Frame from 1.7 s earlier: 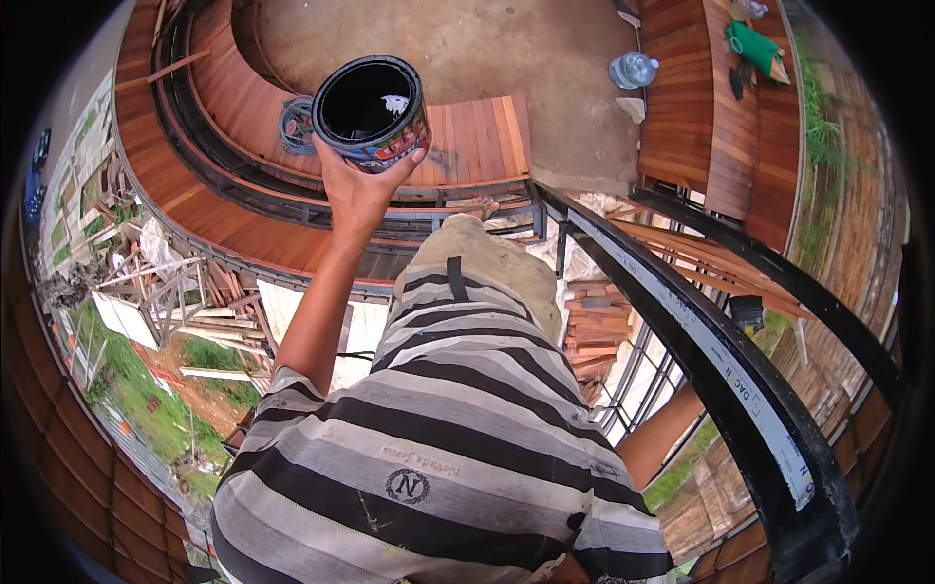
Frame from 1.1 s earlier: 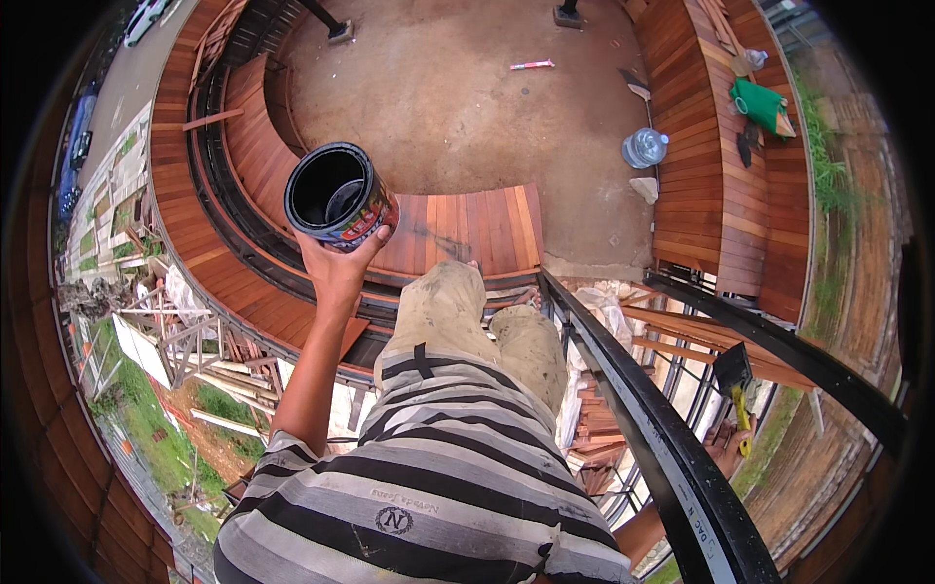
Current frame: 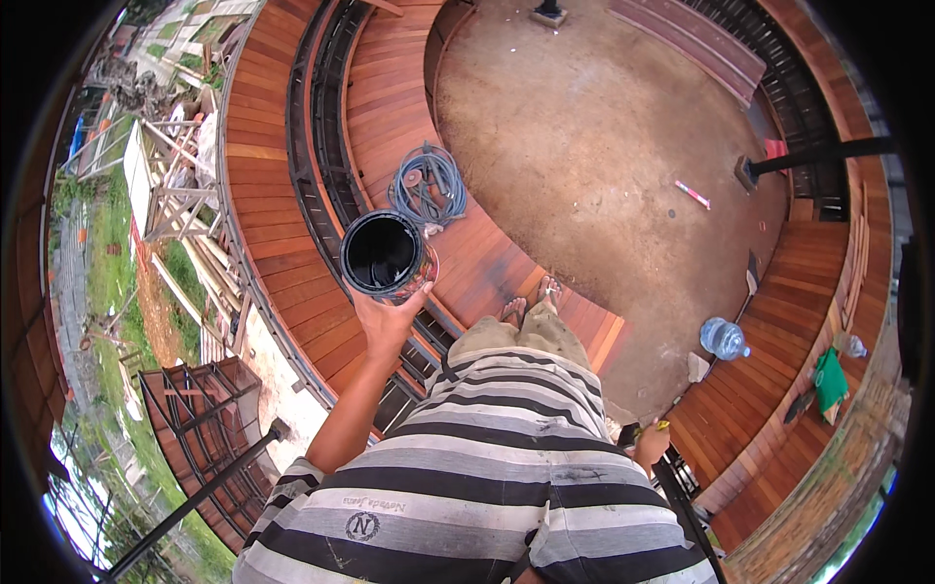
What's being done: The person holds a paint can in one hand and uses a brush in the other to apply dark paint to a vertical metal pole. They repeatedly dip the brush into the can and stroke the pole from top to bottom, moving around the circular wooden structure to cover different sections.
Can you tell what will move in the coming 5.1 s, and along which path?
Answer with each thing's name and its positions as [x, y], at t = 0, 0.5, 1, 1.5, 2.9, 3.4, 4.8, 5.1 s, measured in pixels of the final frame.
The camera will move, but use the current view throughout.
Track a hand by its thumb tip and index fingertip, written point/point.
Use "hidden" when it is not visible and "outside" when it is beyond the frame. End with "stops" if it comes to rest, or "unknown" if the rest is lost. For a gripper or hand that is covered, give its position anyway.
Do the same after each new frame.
open can of black paint: [389, 257] [288, 268] [242, 237] [230, 133] outside outside outside outside
yellow-handled paintbrush: [646, 431] [616, 227] [564, 167] [538, 125] outside outside outside outside
left hand: [429, 285]/[360, 250] [324, 263]/[270, 273] [268, 227]/[231, 241] [253, 121]/[228, 137] outside outside outside outside
right hand: [654, 417]/[658, 427] [611, 217]/[624, 221] [557, 157]/[570, 159] [534, 114]/[547, 119] outside outside outside outside

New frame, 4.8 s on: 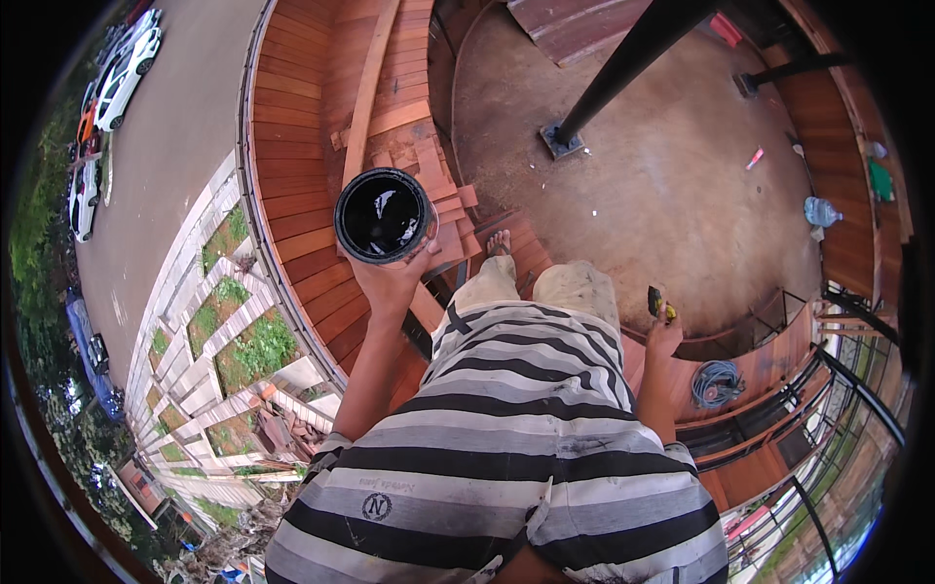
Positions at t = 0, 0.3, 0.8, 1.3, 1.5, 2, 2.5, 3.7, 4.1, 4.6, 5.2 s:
open can of black paint: [384, 218] [434, 158] [631, 101] [641, 87] [628, 84] [619, 78] [621, 81] outside [632, 23] [610, 54] [553, 67]
yellow-handled paintbrush: [662, 307] [678, 257] [844, 206] [774, 115] [727, 88] [645, 54] [663, 54] hidden hidden hidden hidden
left hand: [433, 246]/[362, 213] [477, 198]/[401, 149] [643, 160]/[589, 57] [639, 152]/[598, 33] [615, 138]/[578, 25] [612, 136]/[579, 26] [611, 136]/[579, 34] [693, 36]/outside [643, 73]/outside [614, 102]/[572, 27] [564, 108]/[547, 40]
right hand: [663, 306]/[667, 307] [688, 268]/[690, 263] [870, 263]/[865, 232] [839, 171]/[823, 137] [747, 88]/[751, 79] [644, 64]/[647, 41] [669, 60]/[676, 48] unknown

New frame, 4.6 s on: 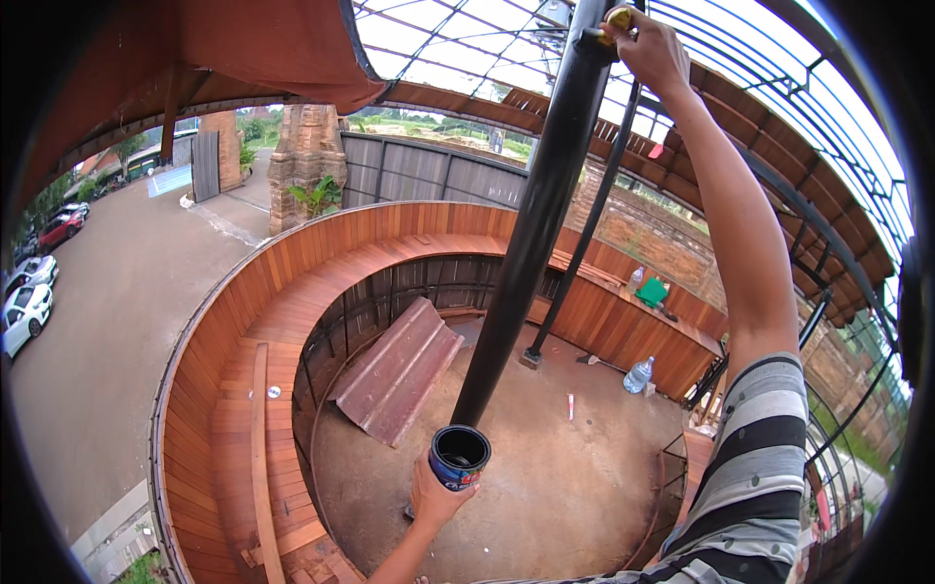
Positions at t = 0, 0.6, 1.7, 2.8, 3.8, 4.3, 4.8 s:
open can of black paint: [459, 457] [435, 487] [430, 493] [427, 503] [485, 492] [500, 486] [495, 408]
yellow-handled paintbrush: [609, 29] [548, 106] hidden [487, 377] [548, 475] [545, 470] [554, 368]
left hand: [476, 486]/[428, 449] [454, 510]/[422, 469] [450, 522]/[397, 488] [449, 531]/[399, 493] [497, 518]/[453, 480] [522, 512]/[477, 471] [513, 437]/[471, 392]
right hand: [601, 40]/[605, 38] [539, 108]/[552, 108] unknown

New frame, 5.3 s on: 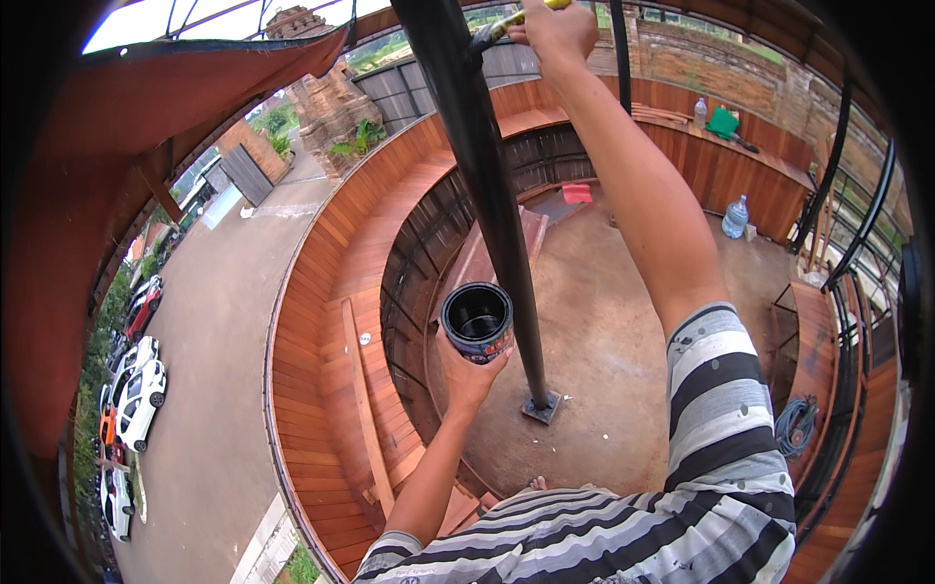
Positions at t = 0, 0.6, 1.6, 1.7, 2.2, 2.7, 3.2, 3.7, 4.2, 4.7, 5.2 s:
open can of black paint: [478, 321] [445, 405] [453, 411] [461, 409] [440, 433] [442, 446] [427, 477] [437, 458] [476, 465] [478, 489] [486, 462]
yellow-handled paintbrush: [511, 22] [548, 148] outside outside [491, 256] [468, 251] [449, 246] [518, 286] [535, 266] [550, 249] [556, 250]
left hand: [513, 349]/[454, 316] [480, 421]/[425, 399] [493, 425]/[438, 410] [496, 423]/[442, 407] [472, 443]/[425, 434] [470, 460]/[425, 448] [457, 486]/[412, 478] [469, 469]/[418, 457] [513, 476]/[459, 464] [518, 499]/[452, 494] [526, 474]/[463, 463]
right hand: [535, 0]/[536, 11] [566, 123]/[561, 136] outside unknown

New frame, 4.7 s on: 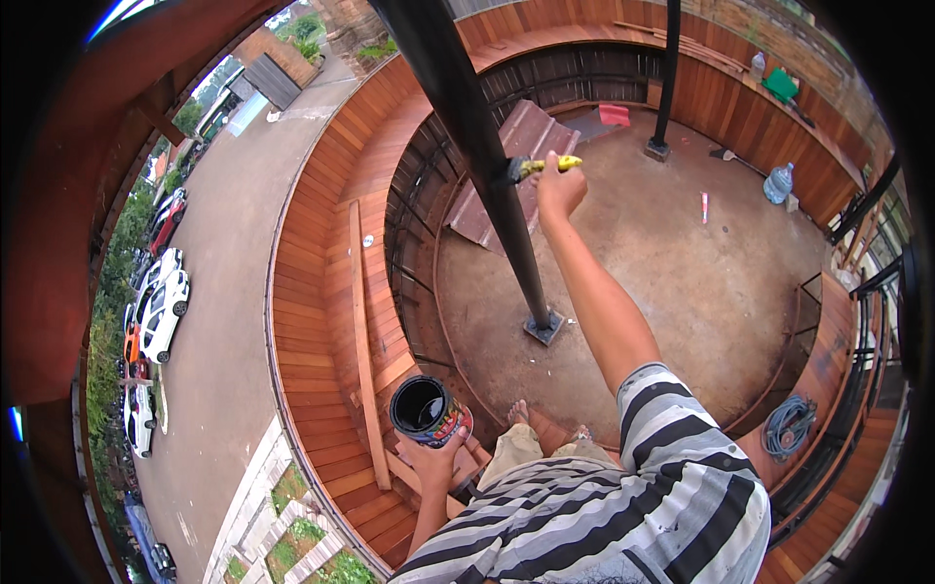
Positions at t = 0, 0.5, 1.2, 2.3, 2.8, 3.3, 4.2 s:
open can of black paint: [428, 412] [434, 387] [473, 344] [479, 275] [453, 316] [466, 326] [519, 380]
yellow-handled paintbrush: [541, 165] [547, 166] [464, 348] [518, 204] [491, 182] [530, 267] [543, 262]
left hand: [466, 430]/[403, 412] [472, 407]/[414, 384] [491, 373]/[431, 329] [499, 302]/[447, 269] [472, 331]/[426, 315] [491, 326]/[451, 334] [543, 377]/[507, 386]
right hand: [547, 152]/[546, 168] [572, 156]/[566, 167] [469, 357]/[463, 336] [536, 198]/[540, 197] [499, 193]/[492, 184] [532, 275]/[529, 271] [550, 268]/[544, 264]

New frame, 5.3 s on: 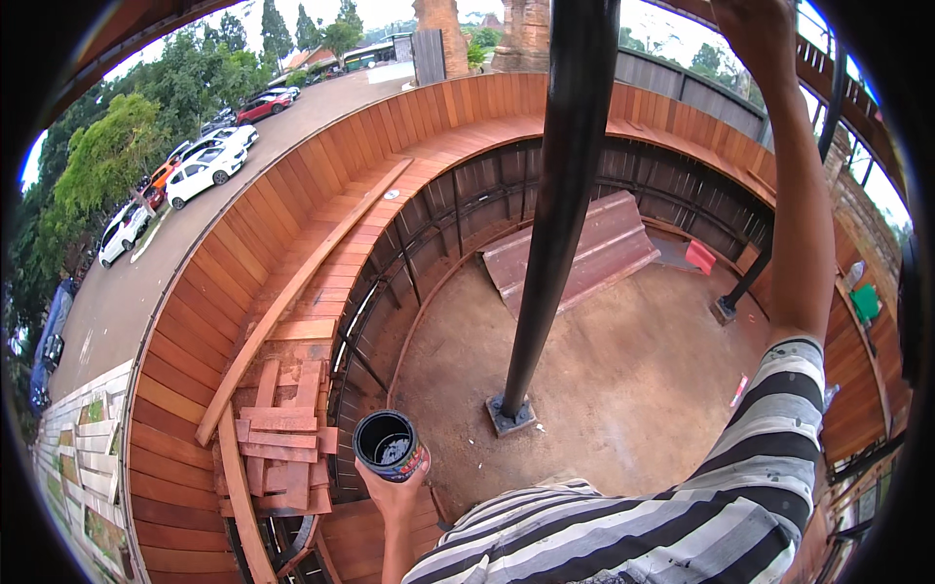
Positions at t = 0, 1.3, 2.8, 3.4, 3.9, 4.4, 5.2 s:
open can of black paint: [389, 447] [609, 470] [613, 323] [602, 327] [623, 378] [623, 341] [661, 317]
yellow-handled paintbrush: hidden [582, 303] [630, 257] [609, 88] [595, 196] [602, 167] [614, 113]
left hand: [427, 462]/[368, 440] [634, 448]/[594, 494] [628, 316]/[609, 341] [614, 316]/[599, 344] [634, 356]/[618, 392] [630, 323]/[621, 355] [651, 295]/[668, 330]
right hand: outside [590, 313]/[588, 303] [625, 239]/[618, 242] [609, 107]/[610, 90] [595, 194]/[596, 185] [610, 106]/[620, 102] [600, 121]/[608, 111]

